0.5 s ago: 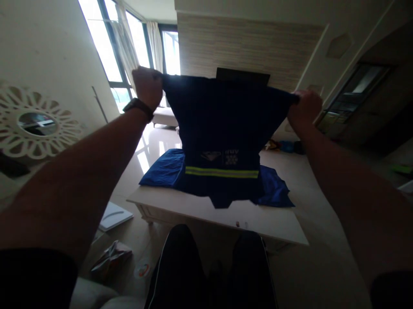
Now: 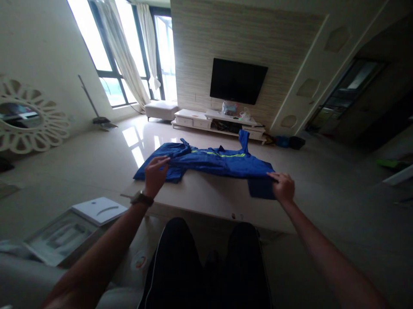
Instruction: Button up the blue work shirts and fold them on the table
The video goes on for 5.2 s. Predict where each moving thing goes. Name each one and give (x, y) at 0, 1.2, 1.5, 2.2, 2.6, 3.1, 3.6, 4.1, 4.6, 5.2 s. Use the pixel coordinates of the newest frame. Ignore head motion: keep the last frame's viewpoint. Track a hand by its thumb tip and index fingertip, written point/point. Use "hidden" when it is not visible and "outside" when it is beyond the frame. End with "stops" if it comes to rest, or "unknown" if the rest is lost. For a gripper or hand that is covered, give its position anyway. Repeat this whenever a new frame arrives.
blue work shirt with yellow reflective stripes: (218, 162) (217, 189) (218, 188) (221, 188) stops
left hand: (168, 162)/(170, 159) (180, 207)/(182, 206) (178, 209)/(180, 209) (216, 216)/(213, 220) (216, 215)/(214, 218) (218, 218)/(213, 221) (213, 220)/(210, 221) (212, 220)/(209, 219) (204, 219)/(200, 219) (199, 212)/(195, 210)
right hand: (276, 181)/(268, 173) (228, 227)/(226, 219) (216, 230)/(213, 225) (216, 220)/(213, 216) (216, 218)/(215, 218) (216, 217)/(214, 217) (214, 217)/(214, 216) (216, 218)/(214, 218) (220, 213)/(216, 213) (232, 201)/(229, 200)

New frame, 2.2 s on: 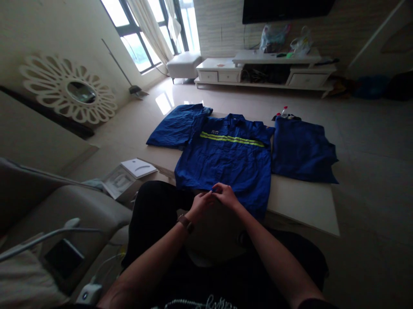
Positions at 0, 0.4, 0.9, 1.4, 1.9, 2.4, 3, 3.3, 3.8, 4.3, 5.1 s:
blue work shirt with yellow reflective stripes: (226, 160) (227, 161) (227, 161) (226, 161) (227, 160) (226, 160) (226, 159) (227, 158) (220, 156) (219, 152) (218, 151)
left hand: (213, 191)/(211, 194) (215, 190)/(212, 192) (215, 193)/(210, 195) (211, 194)/(207, 194) (209, 194)/(207, 192) (202, 191)/(198, 190) (194, 184)/(188, 182) (222, 154)/(218, 149) (213, 180)/(210, 175) (220, 177)/(215, 176) (217, 172)/(212, 170)
right hand: (213, 194)/(212, 190) (215, 192)/(213, 192) (215, 192)/(213, 191) (213, 191)/(212, 190) (215, 193)/(212, 193) (218, 189)/(215, 187) (239, 177)/(236, 175) (239, 176)/(236, 175) (222, 182)/(223, 172) (221, 172)/(221, 174) (223, 168)/(222, 169)

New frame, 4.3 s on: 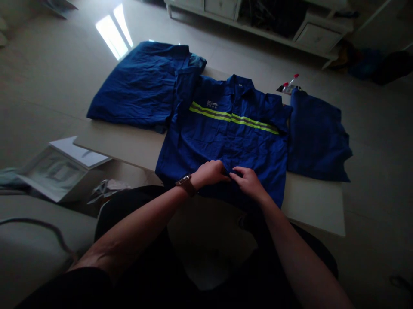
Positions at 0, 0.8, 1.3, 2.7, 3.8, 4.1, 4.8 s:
blue work shirt with yellow reflective stripes: (226, 142) (227, 142) (228, 142) (226, 145) (228, 151) (227, 150) (224, 155)
left hand: (228, 180)/(221, 180) (227, 177)/(220, 175) (215, 185)/(210, 185) (223, 162)/(230, 163) (225, 175)/(234, 176) (226, 180)/(222, 182) (221, 161)/(223, 160)
right hand: (229, 174)/(228, 175) (234, 169)/(231, 169) (244, 166)/(249, 171) (239, 163)/(234, 163) (240, 164)/(241, 163) (245, 170)/(243, 162) (245, 160)/(254, 157)

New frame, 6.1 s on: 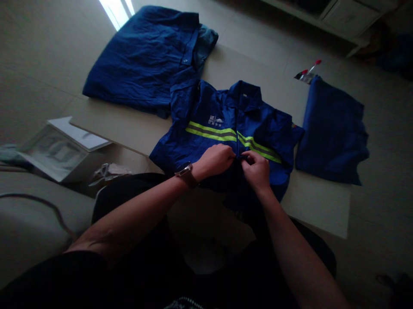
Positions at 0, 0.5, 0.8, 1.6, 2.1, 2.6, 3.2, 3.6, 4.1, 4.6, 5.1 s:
blue work shirt with yellow reflective stripes: (234, 147) (234, 147) (236, 150) (233, 162) (235, 165) (234, 166) (234, 168) (234, 170) stops
left hand: (230, 159)/(231, 164) (229, 158)/(235, 159) (230, 166)/(237, 166) (228, 154)/(227, 153) (231, 159)/(231, 161) (230, 159)/(231, 163) (229, 167)/(231, 167) (236, 159)/(227, 154) (233, 151)/(236, 146) (238, 150)/(238, 155) (235, 151)/(235, 156)
right hand: (243, 159)/(240, 157) (246, 160)/(240, 158) (250, 156)/(246, 154) (252, 157)/(261, 157) (247, 159)/(242, 153) (243, 159)/(237, 159) (248, 158)/(250, 160) (253, 167)/(263, 168) (249, 155)/(256, 143) (249, 153)/(246, 154) (242, 157)/(240, 155)

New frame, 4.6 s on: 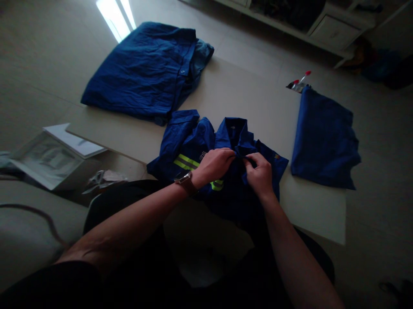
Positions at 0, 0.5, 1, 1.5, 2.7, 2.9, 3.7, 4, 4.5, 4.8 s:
blue work shirt with yellow reflective stripes: (230, 178) (229, 178) (229, 178) (229, 178) (229, 179) (229, 179) (227, 176) (225, 178) (224, 179) (220, 182)
left hand: (233, 157)/(234, 161) (230, 158)/(232, 162) (232, 159)/(231, 166) (231, 161)/(231, 167) (232, 159)/(232, 163) (231, 160)/(232, 165) (221, 147)/(222, 149) (202, 148)/(206, 141) (205, 147)/(205, 144) (199, 154)/(202, 145)
right hand: (245, 159)/(242, 160) (238, 164)/(236, 161) (239, 160)/(237, 161) (240, 161)/(237, 161) (238, 163)/(236, 163) (240, 162)/(237, 162) (251, 156)/(248, 162) (265, 167)/(267, 164) (282, 176)/(278, 184) (275, 175)/(279, 169)

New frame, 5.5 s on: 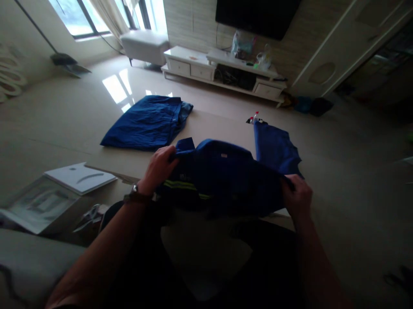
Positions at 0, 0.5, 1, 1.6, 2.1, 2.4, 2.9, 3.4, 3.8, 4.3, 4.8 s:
blue work shirt with yellow reflective stripes: (221, 183) (233, 230) (230, 148) (221, 167) (218, 159) (216, 161) (214, 162) (216, 163) (214, 158) (216, 155) (217, 154)
left hand: (178, 158)/(178, 159) (148, 203)/(143, 214) (202, 54)/(194, 41) (192, 182)/(191, 171) (198, 160)/(196, 151) (196, 168)/(193, 156) (199, 193)/(200, 174) (198, 195)/(201, 173) (193, 180)/(198, 169) (190, 171)/(190, 174) (199, 183)/(204, 178)
right hand: (280, 179)/(278, 180) (325, 225)/(315, 218) (309, 79)/(314, 80) (236, 198)/(236, 187) (233, 178)/(234, 170) (247, 176)/(249, 168) (273, 178)/(271, 171) (242, 189)/(246, 181) (233, 179)/(234, 170) (218, 195)/(215, 193) (221, 182)/(218, 182)

